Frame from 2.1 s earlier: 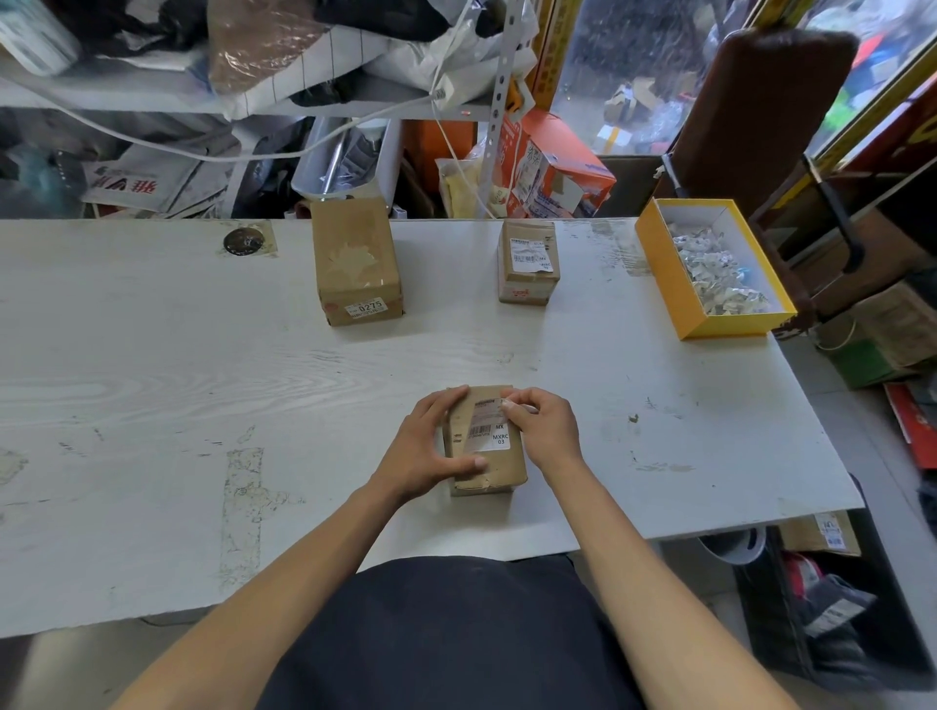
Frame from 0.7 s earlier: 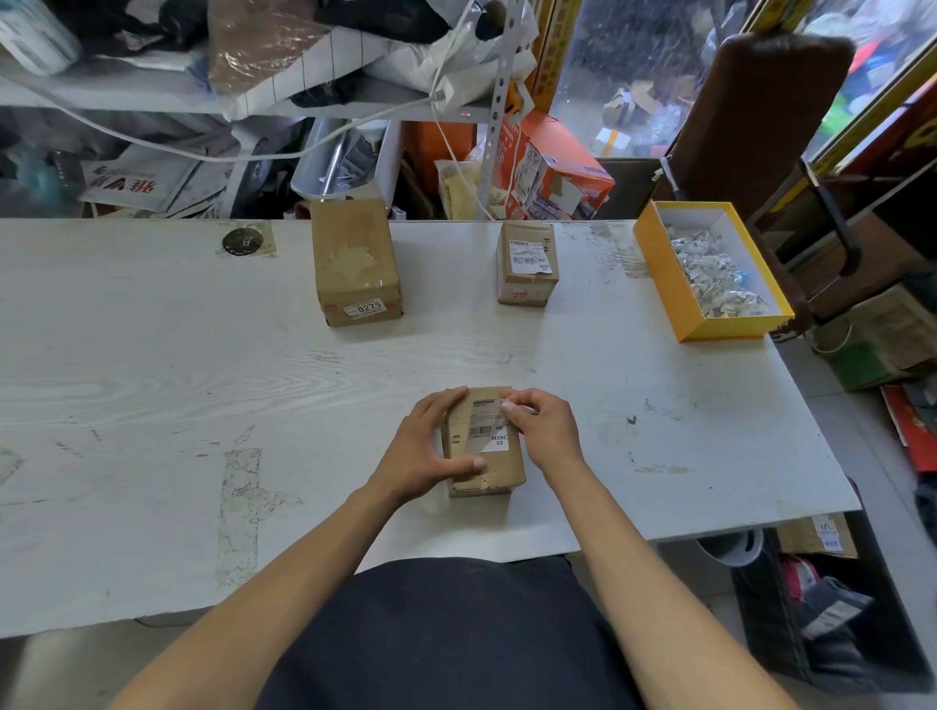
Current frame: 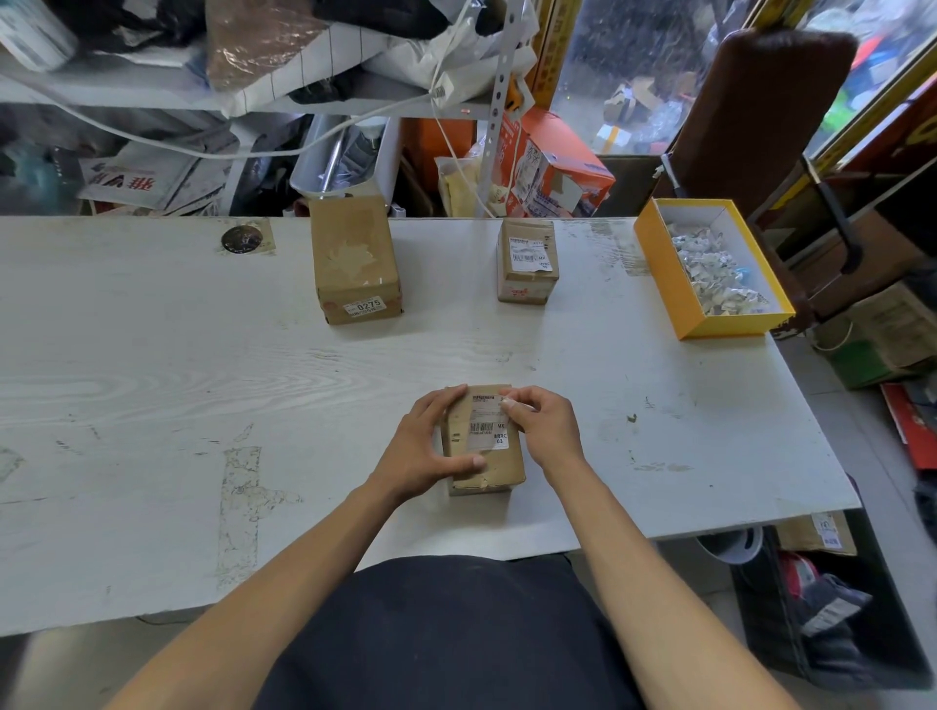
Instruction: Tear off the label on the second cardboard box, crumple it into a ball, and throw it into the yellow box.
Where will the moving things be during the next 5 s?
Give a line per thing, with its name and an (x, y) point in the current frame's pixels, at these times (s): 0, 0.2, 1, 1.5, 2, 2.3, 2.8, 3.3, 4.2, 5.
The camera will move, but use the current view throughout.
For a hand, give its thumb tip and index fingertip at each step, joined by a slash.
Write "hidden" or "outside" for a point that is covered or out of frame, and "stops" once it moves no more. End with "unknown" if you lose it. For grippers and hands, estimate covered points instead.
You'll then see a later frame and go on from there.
white barcode shipping label: (488, 423) (489, 422) (484, 412) (493, 405) (497, 358) (501, 358) (509, 340) (508, 346) (480, 380) (531, 328)
left hand: (487, 461)/(468, 384) (487, 461)/(467, 385) (487, 461)/(469, 384) (485, 463)/(467, 387) (488, 470)/(466, 385) (487, 485)/(460, 380) (489, 463)/(462, 379) (488, 435)/(474, 381) (469, 388)/(460, 381) (525, 332)/(524, 329)
right hand: (504, 404)/(502, 409) (504, 403)/(502, 409) (507, 396)/(503, 401) (518, 391)/(512, 393) (480, 483)/(504, 369) (480, 484)/(508, 368) (474, 451)/(512, 356) (475, 442)/(506, 355) (490, 397)/(493, 372) (543, 345)/(531, 342)

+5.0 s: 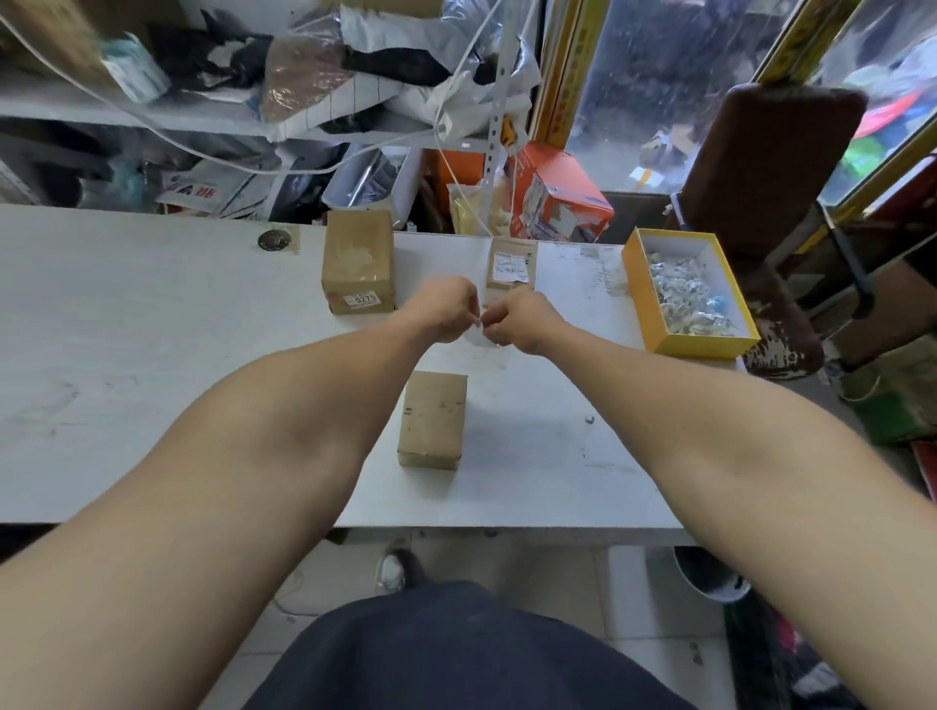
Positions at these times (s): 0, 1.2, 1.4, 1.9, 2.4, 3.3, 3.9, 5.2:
white barcode shipping label: (480, 318) (506, 328) (504, 329) (504, 325) (519, 338) (553, 320) (600, 300) hidden
left hand: (475, 321)/(475, 318) (505, 337)/(498, 330) (505, 330)/(498, 327) (516, 332)/(500, 322) (525, 350)/(515, 343) (558, 318)/(553, 328) (605, 291)/(596, 299) (712, 228)/(710, 232)
right hand: (488, 332)/(481, 331) (507, 329)/(509, 334) (504, 329)/(507, 331) (512, 332)/(519, 345) (524, 340)/(526, 350) (554, 333)/(567, 338) (603, 297)/(607, 306) (732, 234)/(726, 211)

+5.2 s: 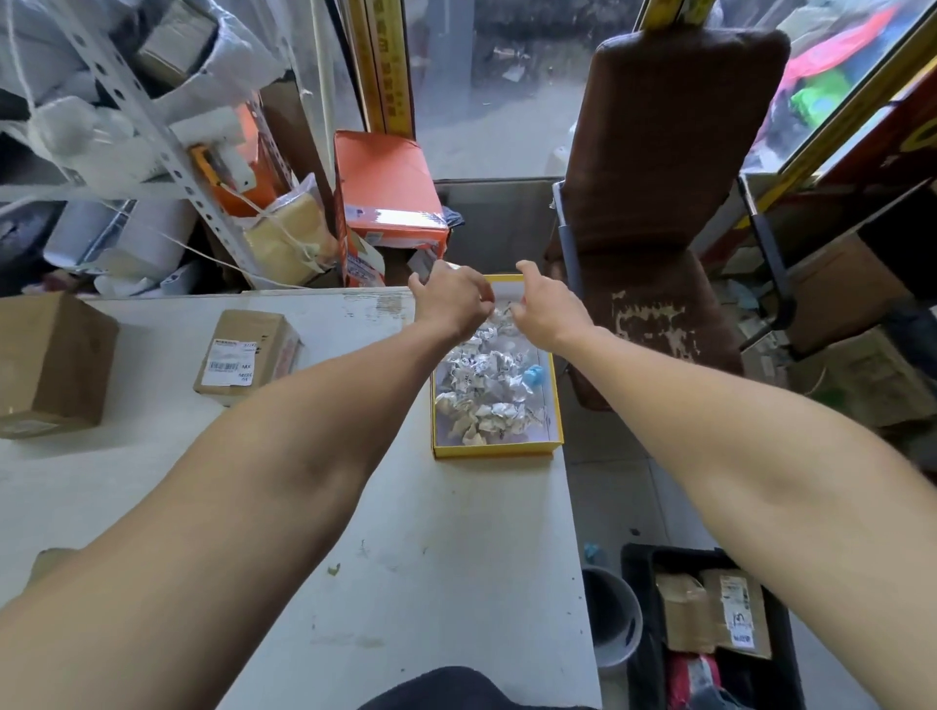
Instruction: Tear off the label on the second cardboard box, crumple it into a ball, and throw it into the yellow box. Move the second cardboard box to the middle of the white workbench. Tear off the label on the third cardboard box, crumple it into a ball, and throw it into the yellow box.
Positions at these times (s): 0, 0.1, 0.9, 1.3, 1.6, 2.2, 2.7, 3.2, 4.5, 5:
medium brown cardboard box: (48, 567) (48, 567) (48, 567) (48, 567) (48, 567) (107, 563) (113, 381) (147, 356) (148, 365) (148, 365)
small cardboard box with white label: (246, 357) (246, 357) (246, 357) (246, 357) (246, 357) (246, 357) (246, 357) (246, 357) (191, 453) (84, 553)
left hand: (492, 297)/(494, 302) (493, 296)/(493, 303) (469, 361)/(454, 333) (370, 482)/(351, 424) (180, 649)/(147, 552) (9, 672)/(26, 587) (33, 446)/(39, 386) (74, 389)/(102, 357) (117, 514)/(152, 464) outside/(26, 579)
right hand: (522, 304)/(521, 265) (524, 303)/(521, 269) (504, 339)/(493, 316) (397, 432)/(388, 402) (219, 566)/(218, 522) (62, 693)/(56, 583) (76, 440)/(71, 381) (124, 396)/(121, 359) (157, 501)/(168, 456) (19, 626)/(49, 567)

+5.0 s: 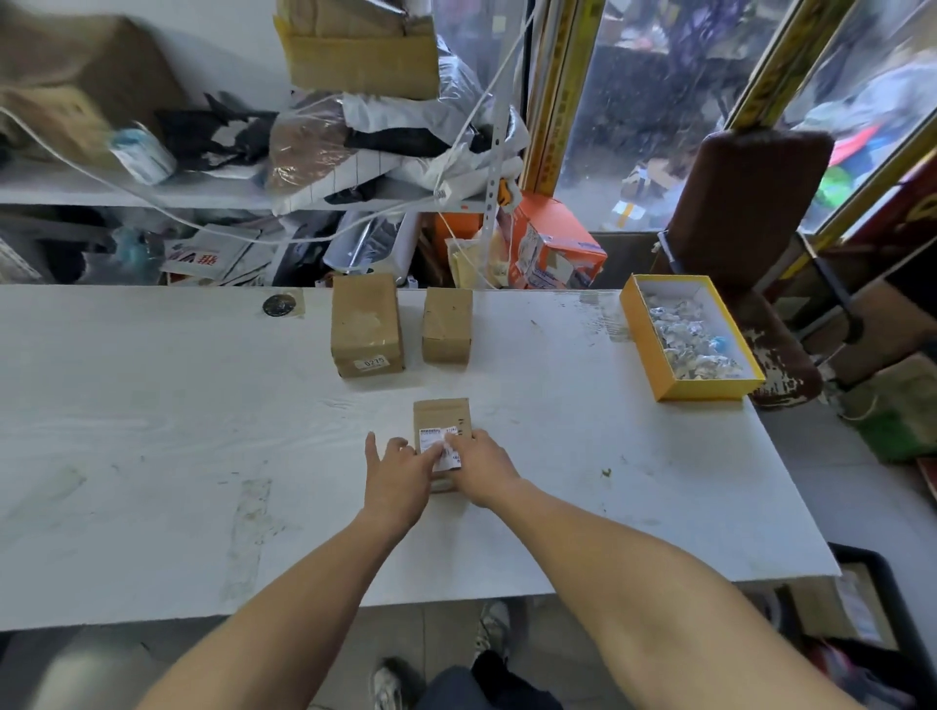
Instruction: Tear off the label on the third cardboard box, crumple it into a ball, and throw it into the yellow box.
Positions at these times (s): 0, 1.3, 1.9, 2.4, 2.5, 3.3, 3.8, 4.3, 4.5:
left hand: (412, 470)/(436, 441) (427, 469)/(414, 425) (423, 465)/(414, 432) (426, 465)/(410, 433) (426, 465)/(410, 433) (413, 448)/(419, 423) (411, 437)/(418, 426) stops
right hand: (450, 465)/(446, 436) (442, 443)/(440, 425) (447, 438)/(444, 431) (445, 443)/(440, 433) (445, 443)/(441, 434) (440, 446)/(443, 420) (427, 461)/(443, 425) stops

